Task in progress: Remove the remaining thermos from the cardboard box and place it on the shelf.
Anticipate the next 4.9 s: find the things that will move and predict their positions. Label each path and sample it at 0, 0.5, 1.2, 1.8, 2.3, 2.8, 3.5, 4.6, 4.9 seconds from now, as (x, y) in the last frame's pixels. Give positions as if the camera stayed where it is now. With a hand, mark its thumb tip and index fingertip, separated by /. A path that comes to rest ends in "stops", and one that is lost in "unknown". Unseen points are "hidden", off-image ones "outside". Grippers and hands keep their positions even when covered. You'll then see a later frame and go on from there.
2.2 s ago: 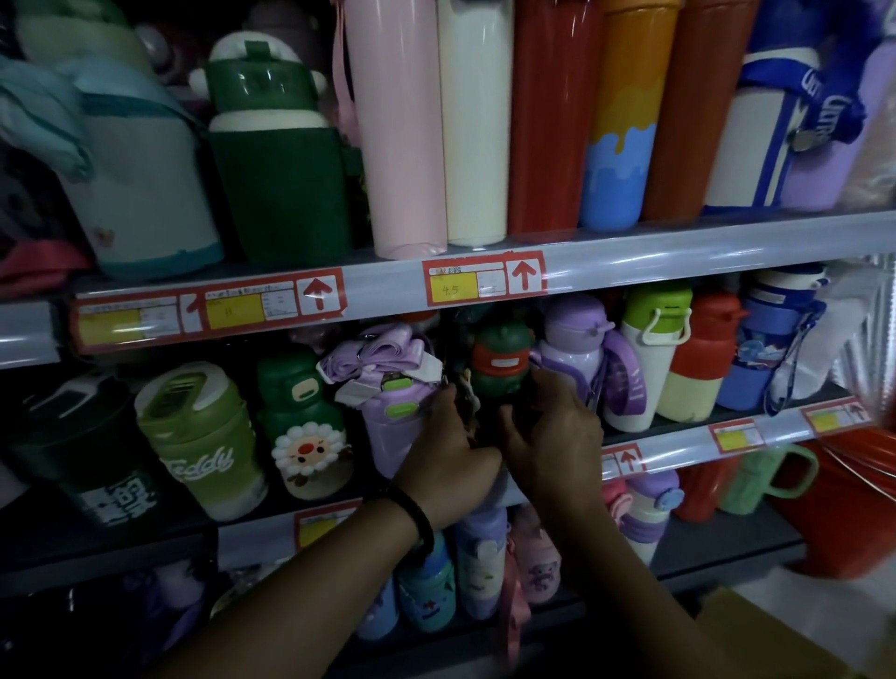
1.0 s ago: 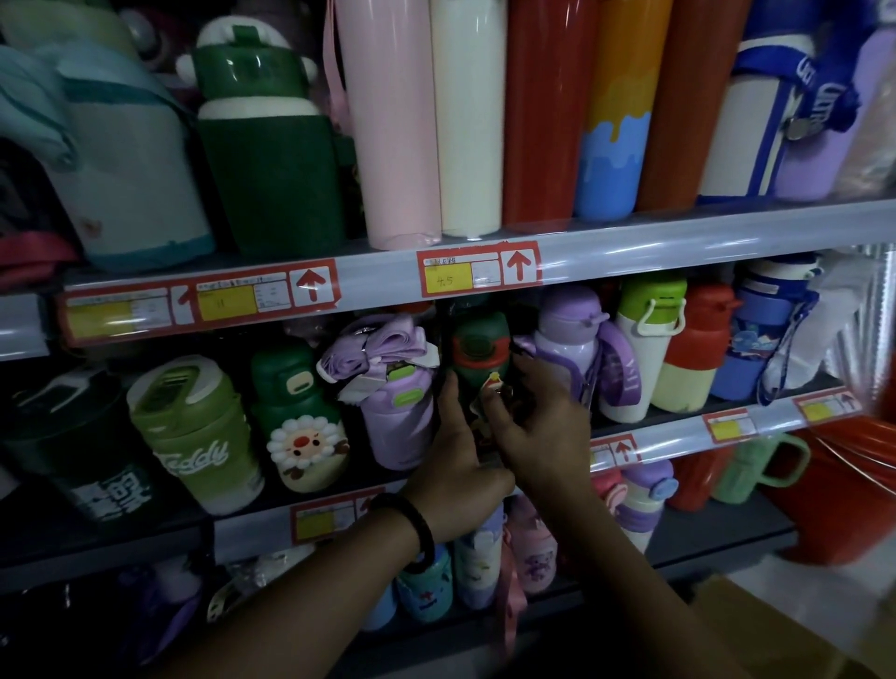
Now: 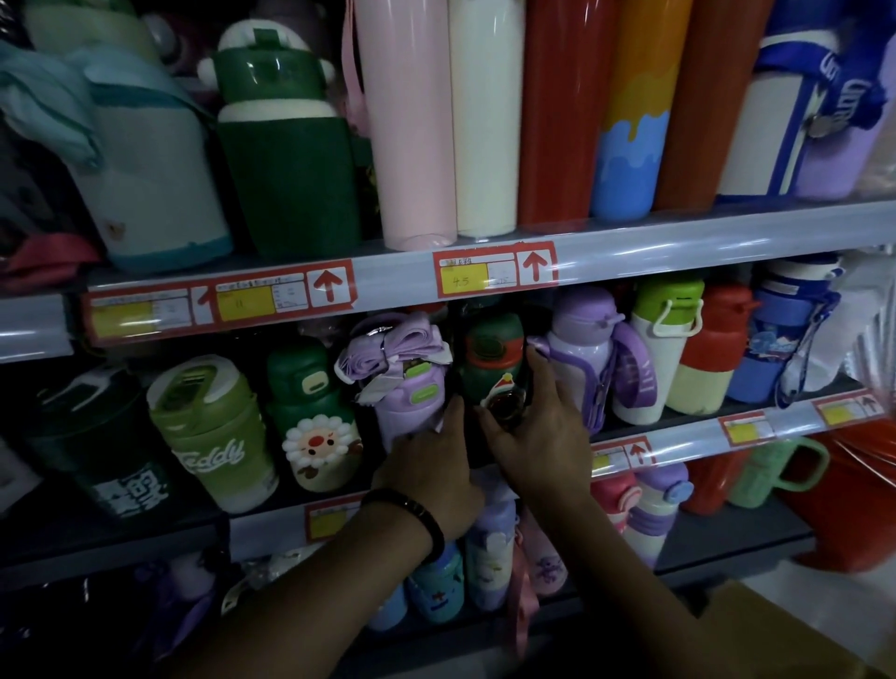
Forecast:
left hand: (480, 474)/(460, 388) (464, 482)/(451, 391) (466, 489)/(452, 401) (455, 503)/(453, 422) (481, 486)/(459, 449) (545, 453)/(536, 451) (635, 388)/(627, 384) (569, 406)/(601, 390) (581, 432)/(610, 409)
right hand: (478, 408)/(535, 349) (478, 408)/(535, 347) (477, 406)/(536, 348) (477, 409)/(536, 348) (474, 407)/(535, 349) (544, 379)/(563, 371) (601, 378)/(612, 392) (628, 365)/(650, 380) (614, 353)/(661, 358)

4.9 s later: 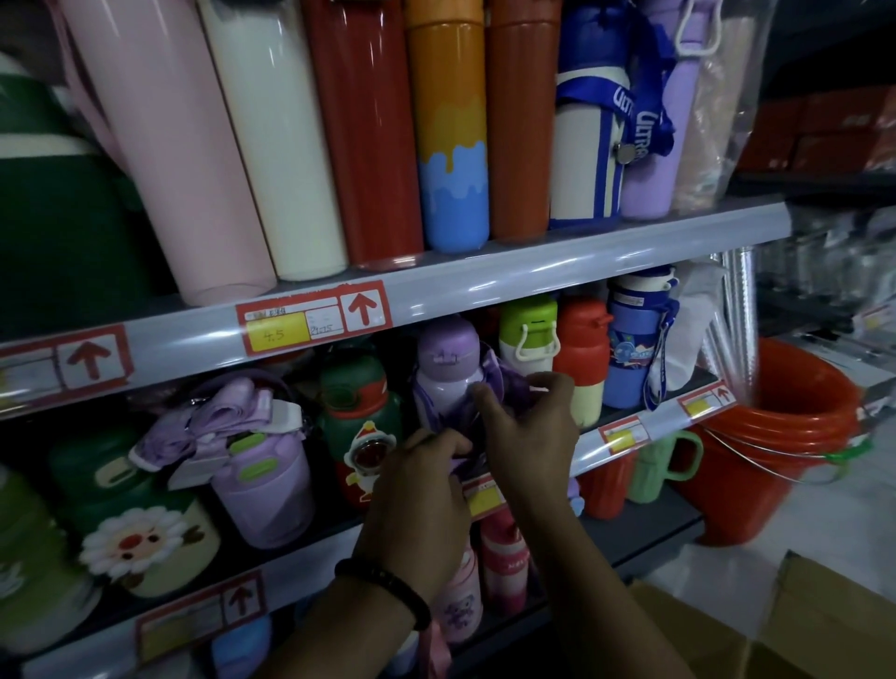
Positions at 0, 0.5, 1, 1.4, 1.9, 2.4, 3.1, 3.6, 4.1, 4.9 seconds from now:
left hand: (451, 473)/(478, 444) (487, 434)/(478, 409) (459, 399)/(457, 417) (427, 414)/(433, 387) (407, 414)/(424, 374) (441, 411)/(440, 369) (460, 415)/(428, 371) (474, 432)/(429, 383) (477, 466)/(426, 385) (493, 478)/(488, 457)
right hand: (480, 383)/(527, 382) (478, 407)/(484, 416) (456, 449)/(444, 454) (482, 376)/(489, 343) (447, 406)/(460, 382) (451, 421)/(458, 390) (467, 417)/(479, 395) (476, 352)/(497, 319) (447, 357)/(479, 351) (520, 417)/(529, 418)

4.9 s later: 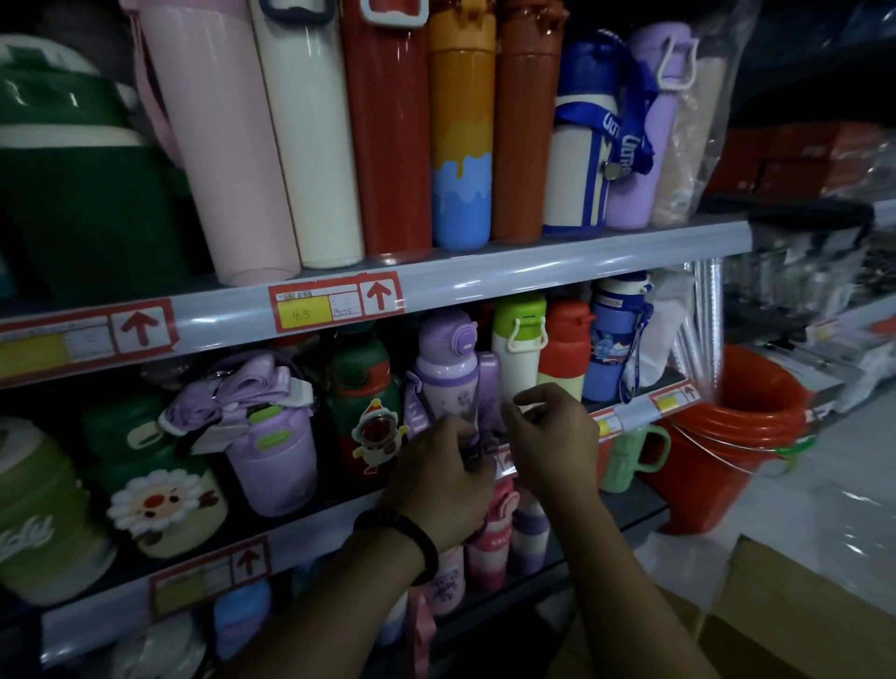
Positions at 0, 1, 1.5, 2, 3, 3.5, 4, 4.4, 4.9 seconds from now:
left hand: (486, 452)/(482, 435) (542, 386)/(521, 322) (544, 403)/(511, 334) (537, 413)/(516, 352) (541, 429)/(538, 369) (543, 429)/(528, 378) (536, 438)/(531, 384) (554, 434)/(534, 403) (609, 422)/(584, 362)
right hand: (510, 402)/(519, 402) (533, 330)/(540, 316) (510, 334)/(532, 337) (500, 351)/(537, 332) (512, 369)/(543, 351) (509, 369)/(544, 363) (505, 382)/(536, 365) (559, 356)/(562, 354) (585, 365)/(596, 328)

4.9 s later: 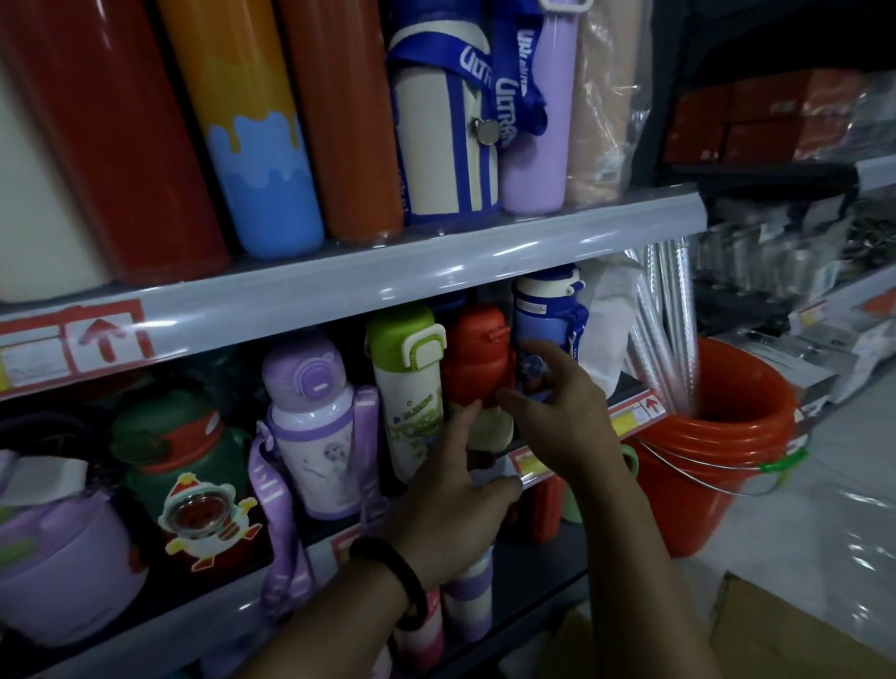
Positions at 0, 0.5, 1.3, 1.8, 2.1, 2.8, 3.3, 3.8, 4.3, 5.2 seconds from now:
red and cream thermos: (479, 384) (483, 372) (475, 373) (479, 375) (470, 374) (471, 376) (473, 377) (474, 378) (499, 370) (499, 370)
left hand: (518, 478)/(493, 392) (517, 482)/(481, 387) (516, 485)/(468, 390) (509, 492)/(483, 399) (475, 493)/(481, 445) (511, 491)/(487, 398) (511, 488)/(470, 392) (506, 492)/(478, 408) (556, 446)/(533, 401) (576, 359)/(539, 299)
right hand: (501, 392)/(515, 342) (483, 376)/(506, 351) (461, 382)/(513, 382) (467, 381)/(492, 396) (449, 386)/(449, 399) (511, 399)/(502, 347) (494, 391)/(508, 380) (489, 390)/(508, 375) (573, 345)/(614, 337) (562, 347)/(579, 319)

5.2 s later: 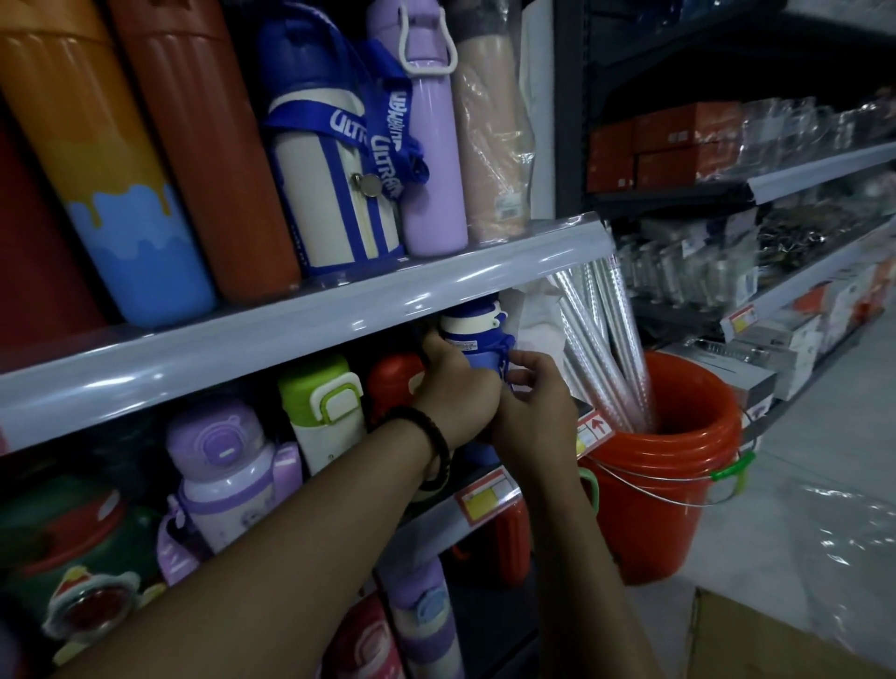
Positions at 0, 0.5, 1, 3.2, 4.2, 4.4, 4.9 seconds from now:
red and cream thermos: (398, 399) (398, 399) (398, 399) (398, 399) (398, 399) (398, 399) (398, 432)
blue cartoon thermos with wrist strap: (475, 372) (478, 376) (474, 377) (463, 382) (464, 385) stops
left hand: (498, 391)/(461, 334) (549, 396)/(476, 339) (545, 453)/(480, 374) (509, 467)/(465, 369) (474, 540)/(451, 474) (449, 545)/(402, 450) (444, 541)/(396, 432)
right hand: (486, 380)/(501, 350) (472, 385)/(503, 355) (481, 394)/(497, 368) (462, 419)/(482, 372) (465, 421)/(481, 379) (485, 402)/(511, 394) (419, 444)/(435, 442)

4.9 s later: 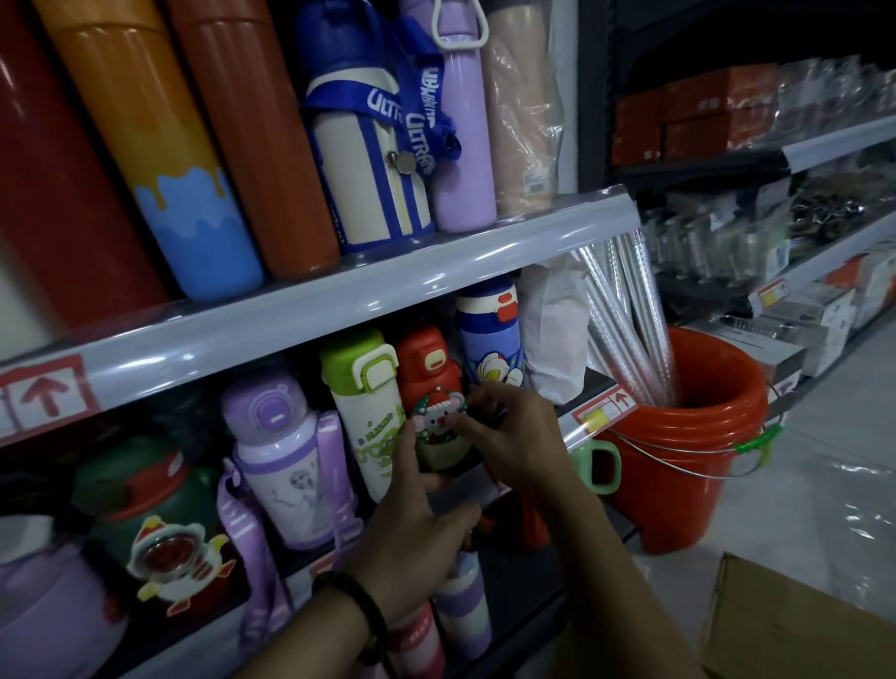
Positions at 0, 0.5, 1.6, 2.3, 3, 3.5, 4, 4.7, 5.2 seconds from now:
left hand: (477, 502)/(430, 402) (496, 493)/(427, 405) (413, 534)/(413, 482) outside unknown
right hand: (450, 414)/(465, 412) (459, 410)/(470, 424) (421, 423)/(428, 433) outside unknown

